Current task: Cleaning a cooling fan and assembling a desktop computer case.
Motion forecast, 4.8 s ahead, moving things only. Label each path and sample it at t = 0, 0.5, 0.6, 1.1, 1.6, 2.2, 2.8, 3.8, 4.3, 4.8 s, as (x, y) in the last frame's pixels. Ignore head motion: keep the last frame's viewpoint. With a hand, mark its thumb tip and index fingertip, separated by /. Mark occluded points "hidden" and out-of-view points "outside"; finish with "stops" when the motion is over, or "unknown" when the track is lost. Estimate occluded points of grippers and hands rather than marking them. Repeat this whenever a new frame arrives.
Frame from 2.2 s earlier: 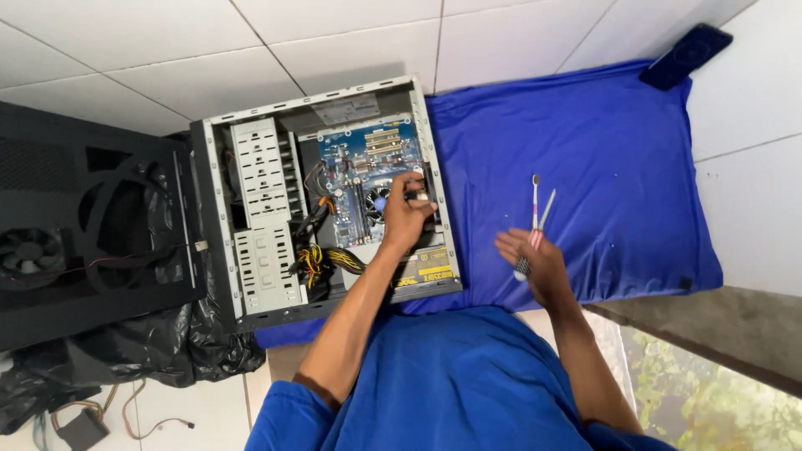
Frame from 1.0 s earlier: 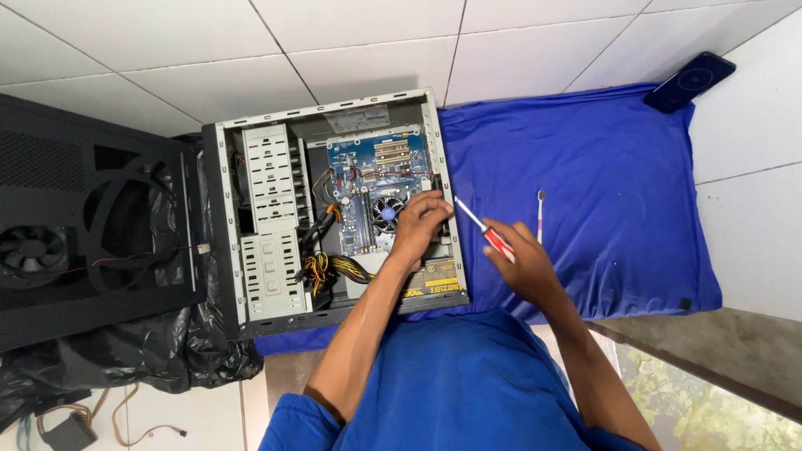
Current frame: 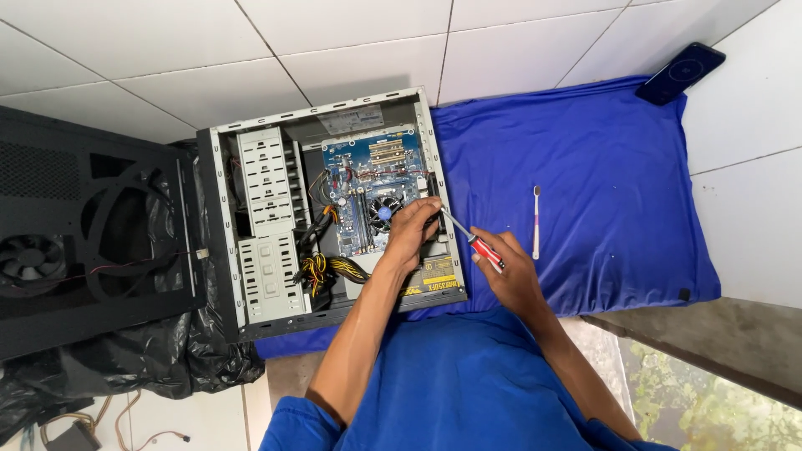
screwdriver with red and white flag-pattern handle: (476, 242) (476, 237) (477, 237) (501, 230) (532, 222) (455, 203) (466, 194) (485, 207) (498, 212) (493, 208)
left hand: (440, 205)/(441, 205) (439, 203)/(441, 202) (438, 204)/(442, 203) (438, 206)/(439, 199) (440, 212)/(432, 194) (435, 217)/(425, 213) (442, 206)/(433, 205) (453, 202)/(451, 203) (435, 213)/(434, 215) (438, 213)/(436, 216)
right hand: (474, 256)/(470, 231) (476, 249)/(475, 228) (476, 250)/(476, 228) (501, 245)/(502, 225) (511, 230)/(519, 226) (456, 208)/(459, 204) (471, 204)/(475, 196) (491, 209)/(493, 206) (504, 211)/(506, 211) (480, 211)/(478, 209)

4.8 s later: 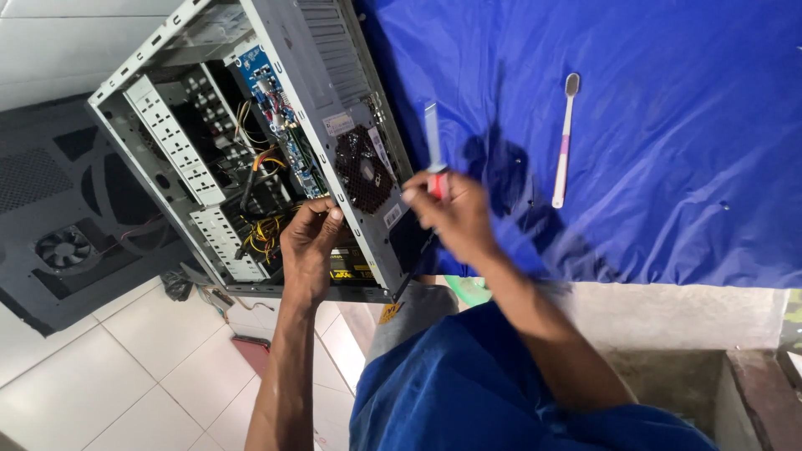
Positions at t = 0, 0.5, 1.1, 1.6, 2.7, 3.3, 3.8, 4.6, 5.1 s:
screwdriver with red and white flag-pattern handle: (437, 178) (395, 214) (392, 213) (367, 244) (389, 219) (420, 230) (411, 229) stops
left hand: (338, 210)/(340, 209) (339, 205)/(341, 204) (340, 208)/(343, 204) (340, 213)/(339, 204) (366, 227)/(332, 200) (367, 241)/(333, 206) stops
right hand: (407, 193)/(409, 185) (367, 216)/(368, 211) (364, 224)/(369, 215) (349, 241)/(341, 239) (380, 234)/(364, 215) (434, 245)/(409, 226) (427, 243)/(400, 224) (426, 244)/(399, 225) (431, 241)/(418, 216)

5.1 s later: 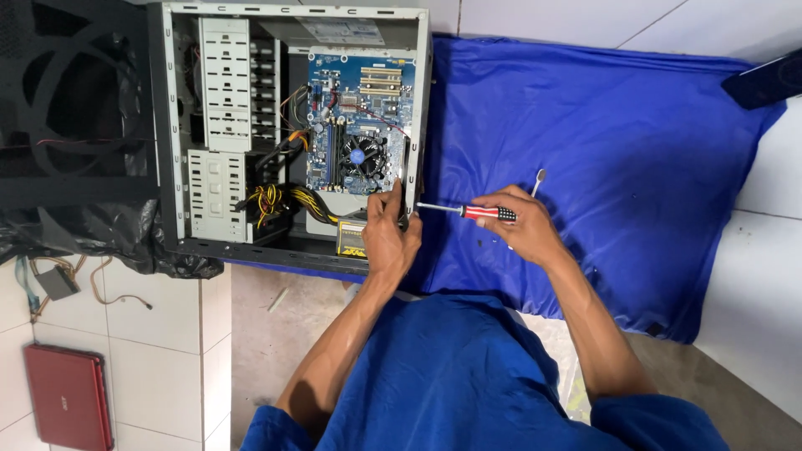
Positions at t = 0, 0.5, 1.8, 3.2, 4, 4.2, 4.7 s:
left hand: (413, 218)/(398, 181) (406, 222)/(400, 183) (403, 227)/(402, 185) (396, 222)/(400, 188) (398, 230)/(400, 194) stops
right hand: (476, 224)/(475, 204) (482, 223)/(484, 199) (483, 230)/(484, 204) (481, 208)/(474, 217) (479, 227)/(485, 198) (476, 223)/(478, 206) (477, 220)/(475, 203)

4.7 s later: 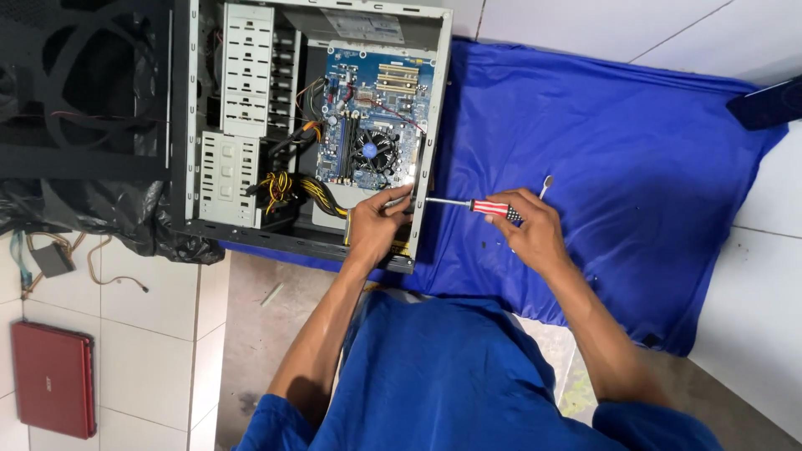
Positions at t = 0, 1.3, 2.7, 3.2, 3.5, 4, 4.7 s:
screwdriver with red and white flag-pattern handle: (476, 205) (500, 207) (484, 232) stops
black case side panel with vents and cutouts: (75, 83) (75, 83) outside (203, 115) (335, 133) (366, 125) (358, 124)
left hand: (409, 221)/(413, 187) (386, 211)/(397, 183) outside outside (225, 391)/(210, 328) (205, 188)/(186, 166) (218, 184)/(194, 164)
right hand: (487, 217)/(487, 200) (498, 216)/(505, 203) (354, 189)/(369, 165) (203, 189)/(224, 136) (390, 200)/(389, 184) (432, 143)/(434, 134) (419, 137)/(442, 121)

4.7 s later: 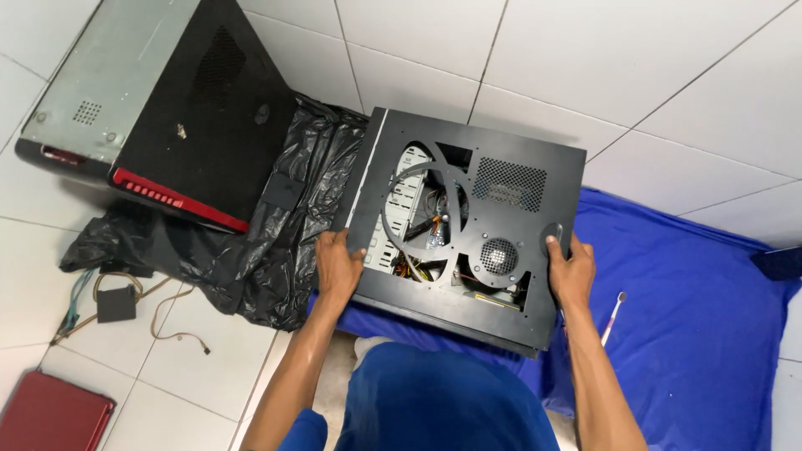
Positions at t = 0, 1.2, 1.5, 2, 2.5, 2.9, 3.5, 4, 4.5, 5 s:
black case side panel with vents and cutouts: (466, 225) (449, 224) (451, 222) (444, 226) (439, 220) (423, 219) (478, 212) (466, 222) stops
left hand: (361, 253)/(346, 233) (354, 224)/(337, 210) (364, 224)/(343, 210) (358, 230)/(338, 213) (353, 226)/(332, 213) (370, 242)/(337, 232) (569, 302)/(581, 270) (481, 278)/(471, 248) (355, 277)/(305, 281) (362, 274)/(309, 278)
right hand: (550, 241)/(565, 232) (598, 218)/(590, 209) (540, 252)/(560, 243) (604, 308)/(602, 293) (582, 241)/(572, 223) (633, 340)/(630, 332) (604, 315)/(606, 307) (623, 248)/(622, 234) (589, 264)/(590, 253) (595, 324)/(594, 321)

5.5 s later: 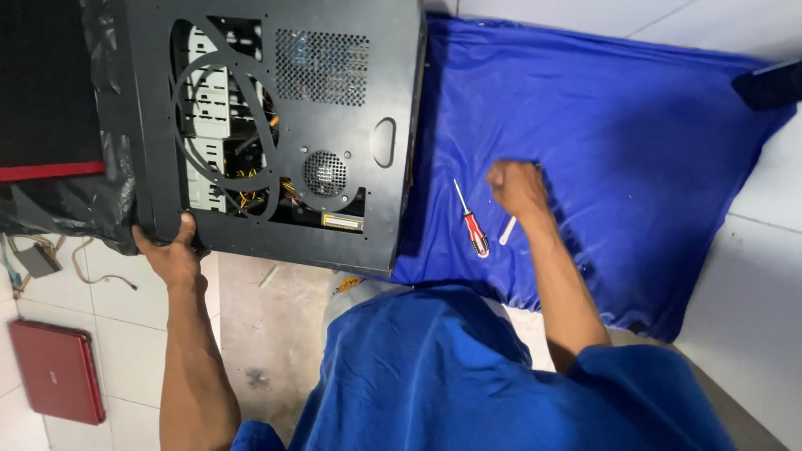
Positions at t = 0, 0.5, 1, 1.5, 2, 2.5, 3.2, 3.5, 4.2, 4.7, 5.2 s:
screwdriver with red and white flag-pattern handle: (470, 219) (470, 219) (470, 219) (483, 215) (534, 246) (459, 254) (392, 290) (475, 284) (538, 215) (562, 132) (531, 49)
small silver screw: hidden hidden hidden hidden hidden hidden (335, 228) (392, 220) (452, 187) (477, 101) (466, 28)
left hand: (187, 214)/(136, 227) (188, 214)/(136, 227) (200, 208)/(144, 222) (163, 240)/(147, 231) (115, 283)/(110, 281) (102, 281)/(102, 280) (324, 234)/(337, 220) (384, 225)/(392, 212) (440, 186)/(443, 180) (457, 102)/(435, 66) (427, 71)/outside
right hand: (505, 181)/(492, 183) (491, 202)/(488, 198) (491, 209)/(498, 200) (486, 224)/(501, 211) (540, 245)/(538, 244) (473, 261)/(487, 245) (428, 278)/(413, 262) (495, 276)/(481, 266) (525, 225)/(523, 204) (544, 153)/(546, 128) (523, 74)/(524, 48)

